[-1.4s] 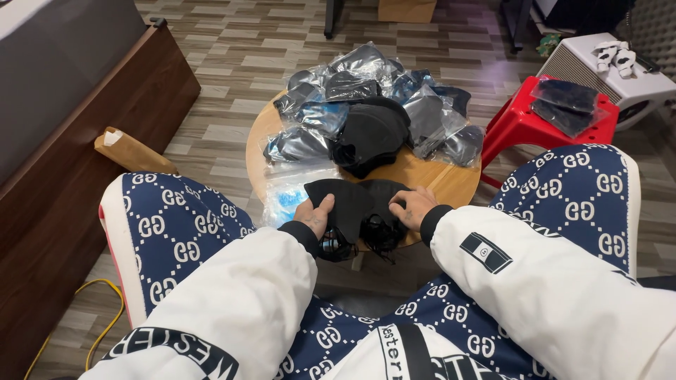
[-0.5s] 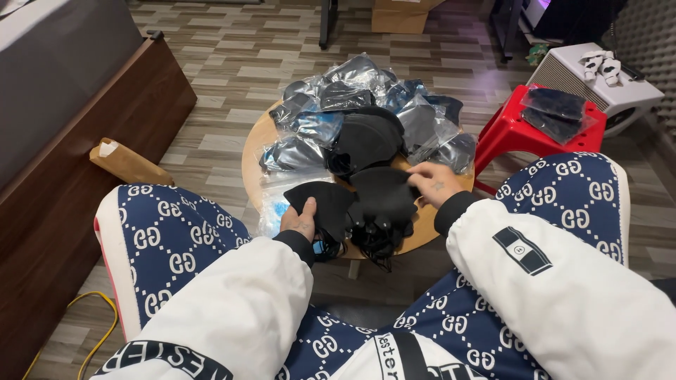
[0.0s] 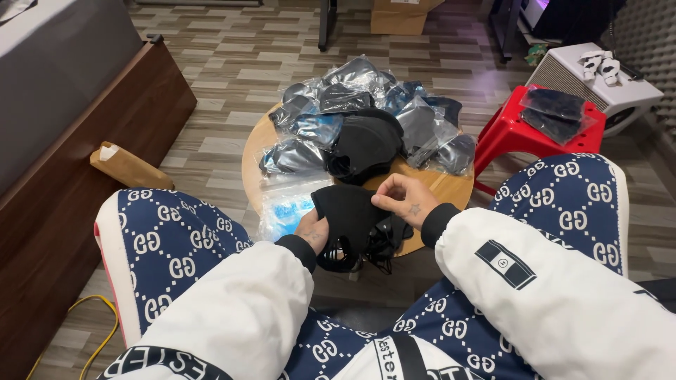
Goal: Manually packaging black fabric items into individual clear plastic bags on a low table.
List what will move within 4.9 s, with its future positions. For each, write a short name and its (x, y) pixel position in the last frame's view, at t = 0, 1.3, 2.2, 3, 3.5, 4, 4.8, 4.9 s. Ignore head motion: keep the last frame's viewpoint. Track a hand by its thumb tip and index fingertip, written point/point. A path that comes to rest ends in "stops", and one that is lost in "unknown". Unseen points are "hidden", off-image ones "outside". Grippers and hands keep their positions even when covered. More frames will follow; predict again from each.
stack of black fabric masks: (336, 220) (348, 215) (325, 218) (325, 217) (326, 215) (337, 219) (352, 215) (352, 214)
black fabric mask: (349, 211) (350, 210) (326, 214) (325, 212) hidden hidden hidden hidden
black fabric mask: hidden hidden (376, 211) (382, 203) (354, 213) stops
left hand: (340, 204)/(334, 202) (317, 173)/(333, 170) (330, 204)/(317, 212) (319, 201)/(303, 210) (331, 199)/(321, 201) (336, 201)/(330, 199) (332, 183)/(334, 184) (320, 176)/(331, 173)
right hand: (376, 200)/(381, 198) (371, 196)/(369, 209) (379, 223)/(381, 220) (400, 190)/(399, 181) (385, 197)/(383, 192) (379, 205)/(383, 205) (373, 199)/(373, 207) (373, 198)/(372, 207)

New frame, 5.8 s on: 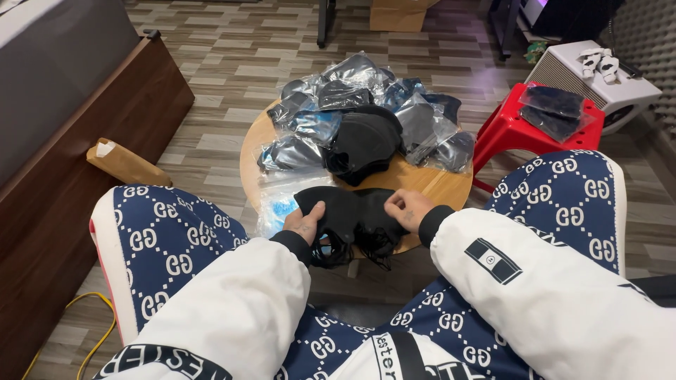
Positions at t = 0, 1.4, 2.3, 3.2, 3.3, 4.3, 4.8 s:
stack of black fabric masks: (327, 211) (319, 206) (346, 213) (363, 200) (368, 194) (376, 186) (379, 175)
black fabric mask: (377, 211) (381, 192) (349, 208) (363, 197) (368, 190) (375, 183) (379, 171)
clear plastic bag: (282, 201) (282, 201) (282, 201) (282, 201) (282, 201) (316, 220) (320, 222)
left hand: (335, 200)/(320, 207) (311, 196)/(303, 204) (334, 166)/(331, 194) (340, 198)/(333, 199) (325, 192)/(316, 201) (282, 207)/(275, 209) (321, 190)/(314, 186)
right hand: (384, 207)/(388, 207) (410, 181)/(405, 174) (377, 200)/(382, 195) (370, 199)/(376, 202) (377, 190)/(384, 192) (385, 184)/(389, 186) (390, 173)/(394, 172)

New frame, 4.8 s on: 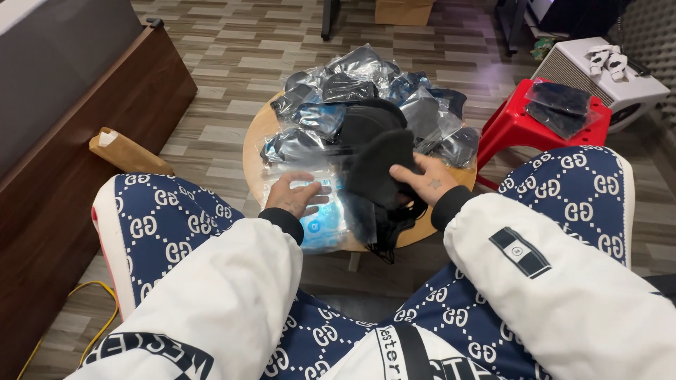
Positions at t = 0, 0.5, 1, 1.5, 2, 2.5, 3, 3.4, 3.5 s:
stack of black fabric masks: (380, 169) (387, 162) (376, 208) (362, 225) (363, 186) (339, 175) (356, 165) (365, 153) (368, 156)
clear plastic bag: (322, 211) (336, 223) (347, 214) (357, 214) (358, 178) (341, 169) (354, 145) (355, 134) (355, 138)
left hand: (322, 183)/(315, 179) (349, 206)/(342, 199) (362, 204)/(353, 194) (376, 198)/(367, 180) (351, 172)/(335, 170) (323, 166)/(310, 172) (332, 161)/(330, 168) (350, 182)/(343, 171) (356, 183)/(340, 174)
right hand: (392, 167)/(396, 166) (399, 163)/(399, 158) (382, 200)/(373, 188) (376, 209)/(369, 203) (379, 177)/(380, 181) (408, 165)/(405, 159) (378, 186)/(385, 184) (380, 168)/(386, 172) (382, 166)/(388, 166)

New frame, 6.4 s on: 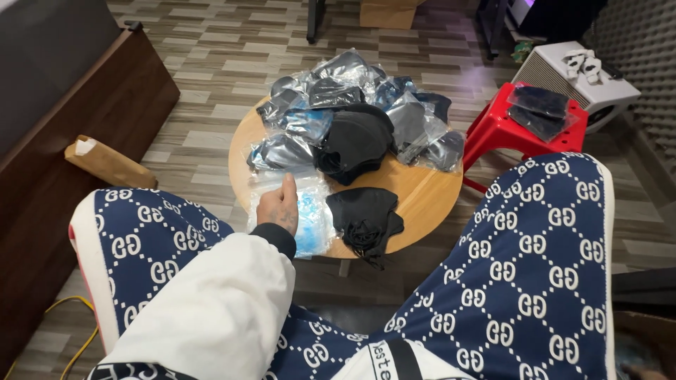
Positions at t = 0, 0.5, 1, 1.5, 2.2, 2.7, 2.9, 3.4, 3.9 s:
thick bunch of black fabric masks: (356, 140) (356, 140) (356, 140) (356, 140) (370, 129) (373, 123) (369, 112) (366, 198) (359, 202)
left hand: (288, 175)/(291, 209) (307, 206)/(298, 216) (314, 213)/(293, 202) (311, 209)/(301, 205) (333, 204)/(330, 201) (330, 200)/(326, 196) (320, 202)/(316, 195) (314, 203)/(308, 197) (309, 204)/(304, 197)

